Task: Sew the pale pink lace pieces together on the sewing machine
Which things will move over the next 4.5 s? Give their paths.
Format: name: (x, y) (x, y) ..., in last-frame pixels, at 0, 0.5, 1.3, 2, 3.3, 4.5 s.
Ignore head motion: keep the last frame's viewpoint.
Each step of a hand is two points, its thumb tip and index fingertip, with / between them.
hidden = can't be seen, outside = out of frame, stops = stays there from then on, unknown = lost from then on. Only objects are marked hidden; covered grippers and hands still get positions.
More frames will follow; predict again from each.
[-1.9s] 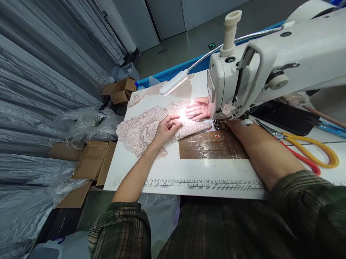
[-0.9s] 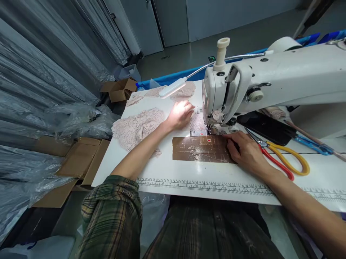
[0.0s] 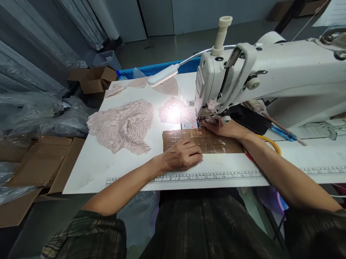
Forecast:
left hand: (203, 160)/(200, 159) (203, 157)/(200, 159) (204, 157)/(201, 158) (204, 158)/(201, 158) (203, 158)/(201, 158) (184, 133)/(182, 122)

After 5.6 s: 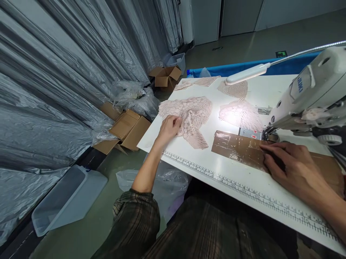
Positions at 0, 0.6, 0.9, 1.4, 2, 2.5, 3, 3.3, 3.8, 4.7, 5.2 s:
pale pink lace piece: (194, 126) (191, 124) (195, 125) (234, 147) (258, 195) (256, 160) (265, 162) (245, 158) (237, 159) (237, 161) (237, 165)
left hand: (181, 121)/(182, 124) (198, 119)/(188, 121) (202, 112)/(194, 117) unknown
right hand: (266, 158)/(255, 146) (194, 135)/(199, 133) (193, 119)/(201, 124) (249, 151)/(253, 156) (270, 194)/(269, 203) (287, 153)/(285, 160) (289, 149)/(289, 153) (264, 141)/(258, 140) (264, 158)/(251, 150) (251, 143)/(245, 137) (248, 144)/(247, 148)

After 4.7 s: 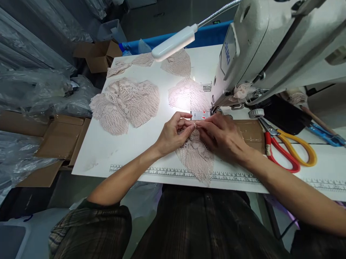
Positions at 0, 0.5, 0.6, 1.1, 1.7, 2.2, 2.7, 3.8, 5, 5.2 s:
pale pink lace piece: (196, 150) (196, 152) (197, 152) (196, 152) (196, 153) (195, 154) (193, 144) stops
left hand: (197, 128)/(192, 120) (197, 129)/(193, 119) (197, 130)/(194, 119) (197, 130)/(194, 119) (196, 129)/(193, 119) (195, 130)/(195, 120) (186, 120)/(187, 119) (201, 173)/(198, 171) (184, 132)/(184, 133) (182, 136)/(182, 137)
right hand: (202, 131)/(196, 125) (200, 132)/(201, 135) (201, 132)/(202, 135) (202, 134)/(202, 136) (201, 133)/(200, 132) (202, 134)/(204, 134) (206, 238)/(204, 234) (212, 142)/(200, 134) (208, 141)/(199, 126) (208, 142)/(198, 128)

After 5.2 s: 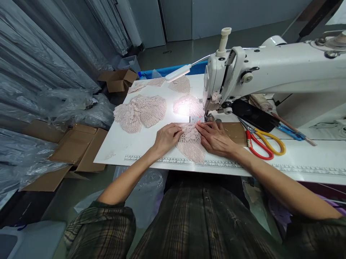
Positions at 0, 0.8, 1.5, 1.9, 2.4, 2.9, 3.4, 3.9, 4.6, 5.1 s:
left hand: (182, 133)/(182, 134) (185, 129)/(183, 123) (186, 129)/(185, 125) (186, 128)/(184, 124) (195, 146)/(194, 142) (196, 155)/(194, 154) (195, 153)/(195, 152) (194, 149)/(193, 150) (195, 152)/(195, 152) (196, 154)/(198, 147)
right hand: (202, 138)/(195, 128) (206, 135)/(200, 125) (207, 134)/(198, 127) (214, 133)/(201, 130) (213, 136)/(201, 134) (208, 132)/(200, 126) (208, 131)/(201, 125) (213, 128)/(203, 124) (211, 135)/(201, 132) (211, 141)/(200, 138)

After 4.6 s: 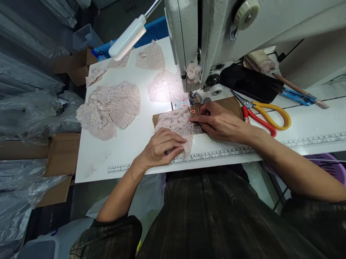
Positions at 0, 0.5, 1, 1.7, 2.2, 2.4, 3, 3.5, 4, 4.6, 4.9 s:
pale pink lace piece: (178, 127) (178, 127) (180, 132) (183, 126) (183, 125) (183, 125) (184, 124) (182, 119) (181, 116) (181, 114) (178, 109)
left hand: (184, 149)/(184, 149) (186, 153)/(186, 144) (189, 130)/(188, 115) (188, 119)/(191, 106) (188, 120)/(192, 106) (188, 120)/(192, 106) (190, 121)/(192, 112) (190, 114)/(191, 104) (185, 99)/(180, 92) (183, 118)/(184, 112) (188, 128)/(188, 128)
right hand: (201, 123)/(189, 121) (202, 130)/(188, 129) (202, 131)/(189, 129) (201, 121)/(190, 119) (200, 121)/(189, 119) (200, 122)/(189, 119) (200, 120)/(189, 116) (198, 116)/(190, 110) (197, 116)/(191, 110) (209, 108)/(201, 104) (209, 108)/(201, 106)

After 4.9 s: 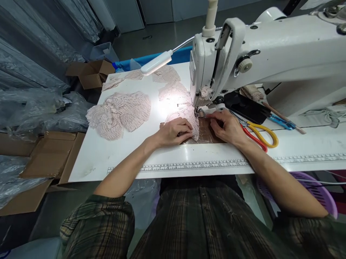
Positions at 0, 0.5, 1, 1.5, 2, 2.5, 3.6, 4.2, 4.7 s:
right hand: (212, 122)/(204, 119) (200, 133)/(198, 132) (206, 136)/(196, 133) (205, 137)/(194, 136) (207, 130)/(195, 127) (207, 131)/(196, 130) (212, 124)/(203, 117) (206, 129)/(196, 124) (206, 131)/(194, 127)

